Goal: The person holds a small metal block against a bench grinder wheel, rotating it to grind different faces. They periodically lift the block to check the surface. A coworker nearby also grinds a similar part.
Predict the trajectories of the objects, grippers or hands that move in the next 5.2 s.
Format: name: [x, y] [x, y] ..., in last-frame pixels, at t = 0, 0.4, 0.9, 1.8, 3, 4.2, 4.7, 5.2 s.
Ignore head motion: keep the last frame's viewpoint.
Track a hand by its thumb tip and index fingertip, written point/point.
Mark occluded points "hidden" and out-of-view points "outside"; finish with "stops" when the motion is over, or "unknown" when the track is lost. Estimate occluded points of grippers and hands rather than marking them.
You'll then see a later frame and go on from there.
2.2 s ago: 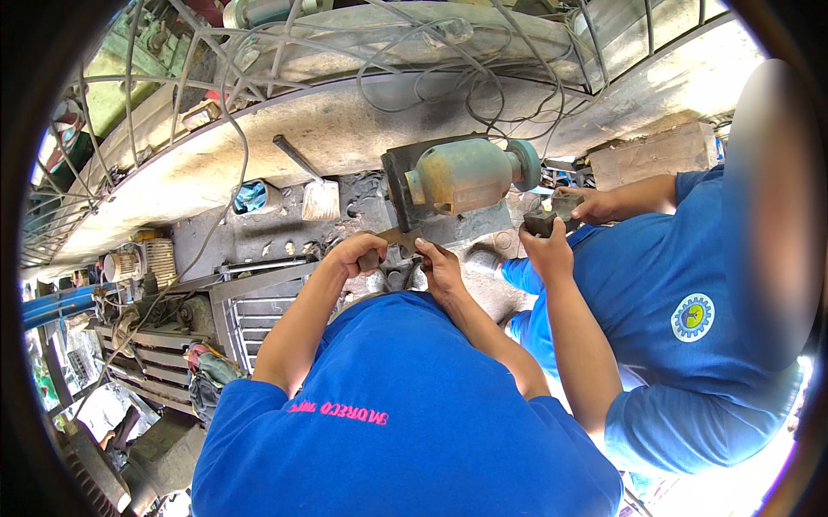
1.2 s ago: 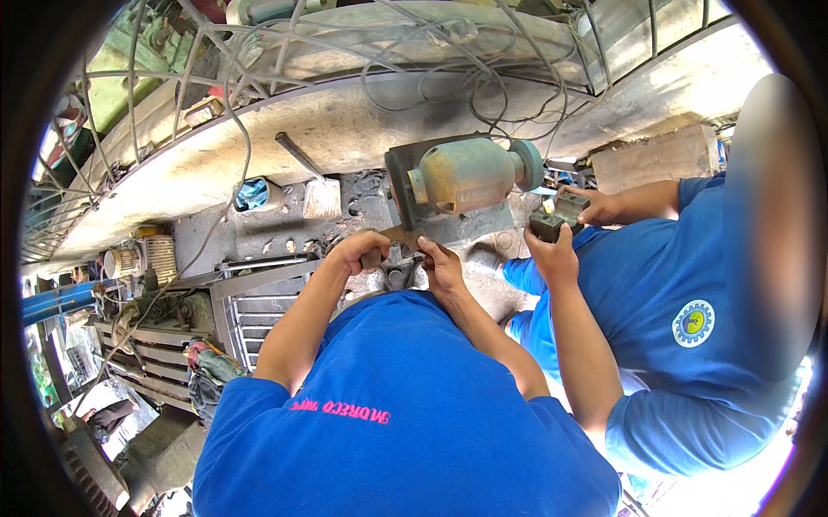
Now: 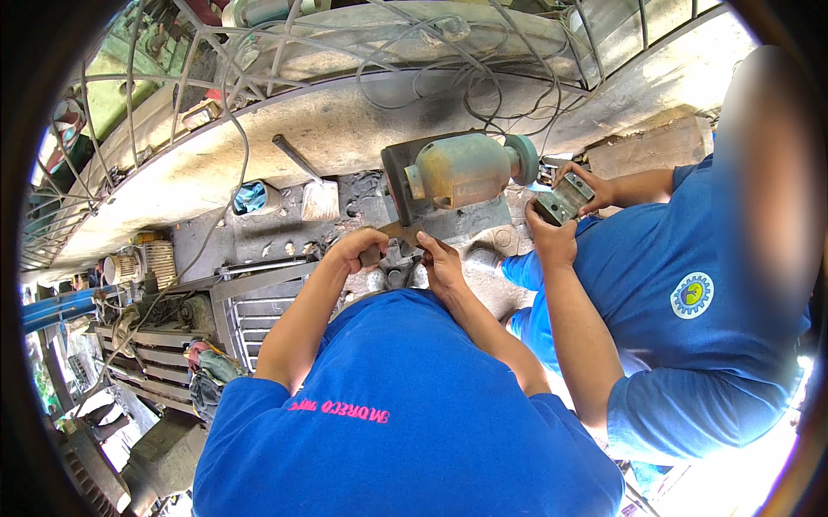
steel clamp block: [401, 235] [402, 234] [401, 236] [402, 236] [402, 237] [403, 233] [397, 248] [390, 256]
left hand: [385, 245]/[380, 247] [387, 243]/[380, 247] [384, 247]/[380, 248] [385, 248]/[382, 247] [386, 249]/[385, 247] [386, 248]/[385, 247] [384, 263]/[381, 264] [376, 271]/[381, 267]
right hand: [419, 237]/[417, 239] [419, 236]/[417, 239] [419, 237]/[417, 239] [418, 237]/[417, 242] [421, 236]/[417, 238] [421, 233]/[418, 237] [417, 246]/[413, 249] [407, 253]/[404, 258]

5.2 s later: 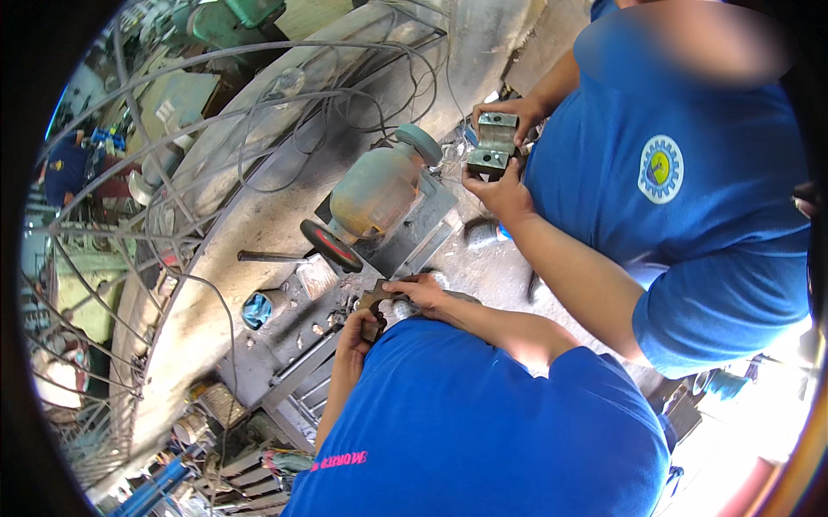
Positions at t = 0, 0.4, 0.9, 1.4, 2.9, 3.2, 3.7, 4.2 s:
steel clamp block: [376, 297] [372, 296] [371, 293] [374, 294] [378, 279] stops
left hand: [373, 317]/[377, 310] [370, 313]/[373, 309] [369, 313]/[373, 307] [371, 312]/[375, 309] [386, 306]/[361, 280] [384, 304]/[364, 281] [384, 298]/[371, 279] [382, 294]/[370, 282]
right hand: [386, 287]/[390, 291] [385, 283]/[392, 289] [383, 282]/[390, 287] [386, 283]/[393, 287] [405, 287]/[389, 253] [401, 280]/[390, 254] [393, 263]/[390, 249] [388, 259]/[383, 253]

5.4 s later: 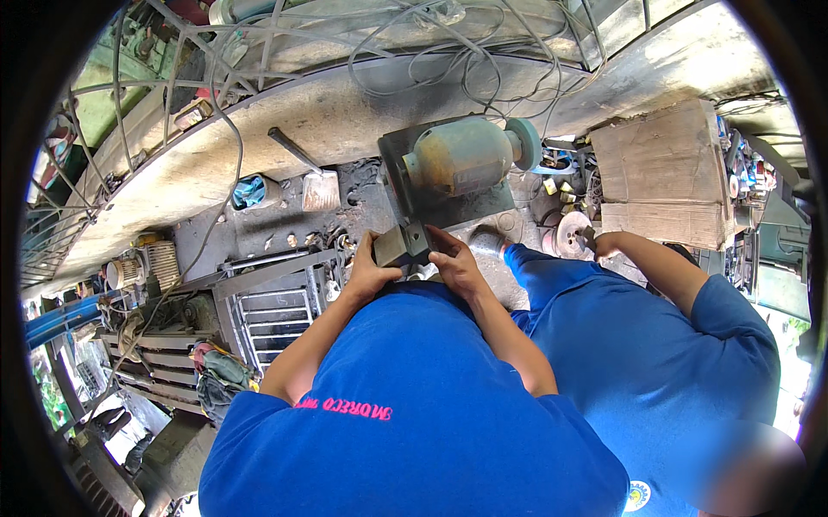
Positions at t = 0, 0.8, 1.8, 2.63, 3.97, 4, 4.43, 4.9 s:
steel clamp block: [402, 246] [405, 242] [402, 233] [397, 226] [401, 224] [400, 224] [400, 225] [399, 249]
left hand: [400, 271]/[386, 242] [404, 269]/[385, 237] [396, 255]/[388, 232] [383, 244]/[385, 226] [390, 239]/[390, 236] [390, 239]/[390, 236] [390, 238]/[391, 228] [391, 279]/[381, 242]
right hand: [429, 256]/[426, 226] [433, 256]/[429, 223] [426, 236]/[424, 227] [419, 226]/[418, 223] [422, 218]/[419, 219] [422, 218]/[419, 219] [422, 220]/[419, 220] [420, 264]/[423, 233]

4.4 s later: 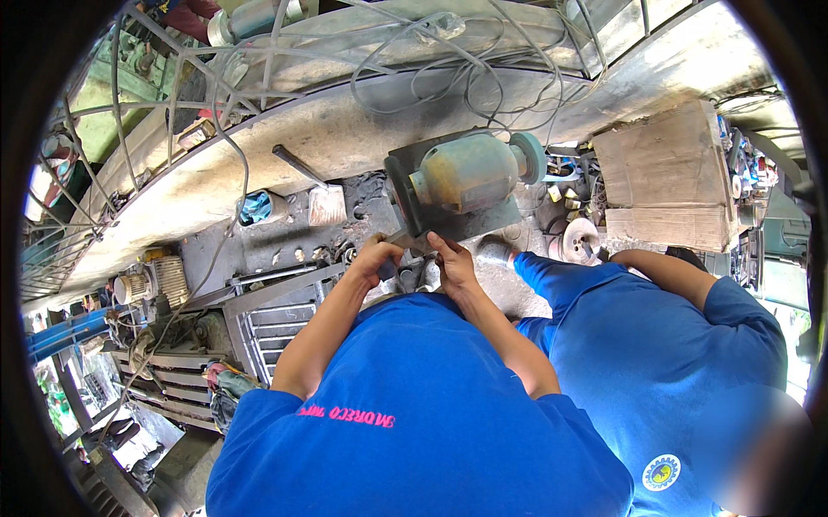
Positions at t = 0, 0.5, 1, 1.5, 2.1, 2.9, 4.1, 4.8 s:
steel clamp block: [408, 242] [408, 266] [413, 288] [413, 283] [413, 272] [416, 269] [410, 257] [416, 254]
left hand: [399, 255]/[399, 245] [401, 297]/[390, 260] [399, 316]/[392, 269] [399, 316]/[396, 272] [402, 301]/[394, 265] [402, 284]/[405, 269] [404, 277]/[398, 254] [411, 275]/[405, 251]
right hand: [430, 237]/[427, 237] [429, 282]/[431, 250] [434, 322]/[445, 264] [428, 311]/[445, 264] [432, 292]/[438, 258] [429, 268]/[430, 262] [442, 249]/[435, 246] [446, 249]/[440, 241]

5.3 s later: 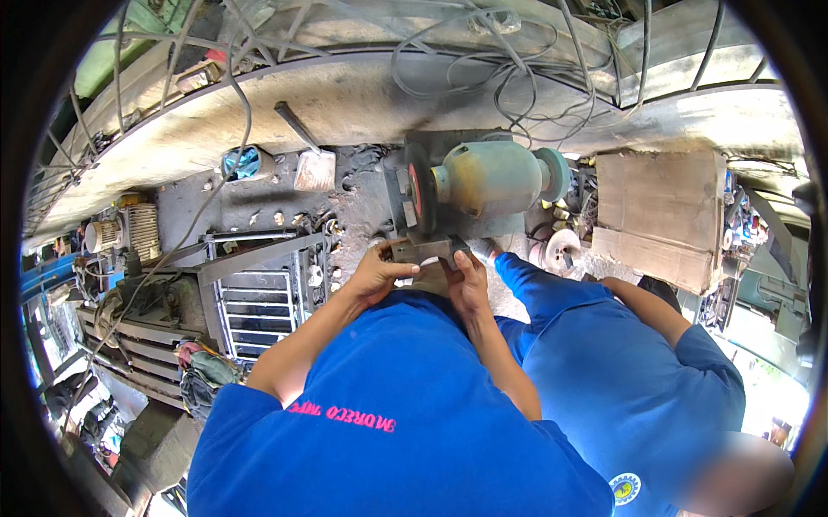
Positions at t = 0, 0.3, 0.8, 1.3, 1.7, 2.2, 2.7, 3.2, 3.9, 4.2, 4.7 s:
left hand: [415, 270]/[413, 242] [427, 271]/[427, 244] [430, 265]/[427, 244] [426, 266]/[422, 245] [420, 267]/[415, 245] [405, 268]/[402, 249] [412, 260]/[411, 244] [429, 256]/[427, 239] [427, 271]/[421, 244] [416, 273]/[409, 247] [428, 267]/[423, 243]
right hand: [457, 253]/[453, 240] [468, 253]/[463, 240] [473, 249]/[466, 236] [467, 247]/[461, 238] [460, 248]/[454, 238] [442, 247]/[437, 238] [452, 242]/[444, 238] [469, 242]/[463, 235] [467, 251]/[461, 238] [455, 250]/[450, 240] [468, 247]/[462, 240]

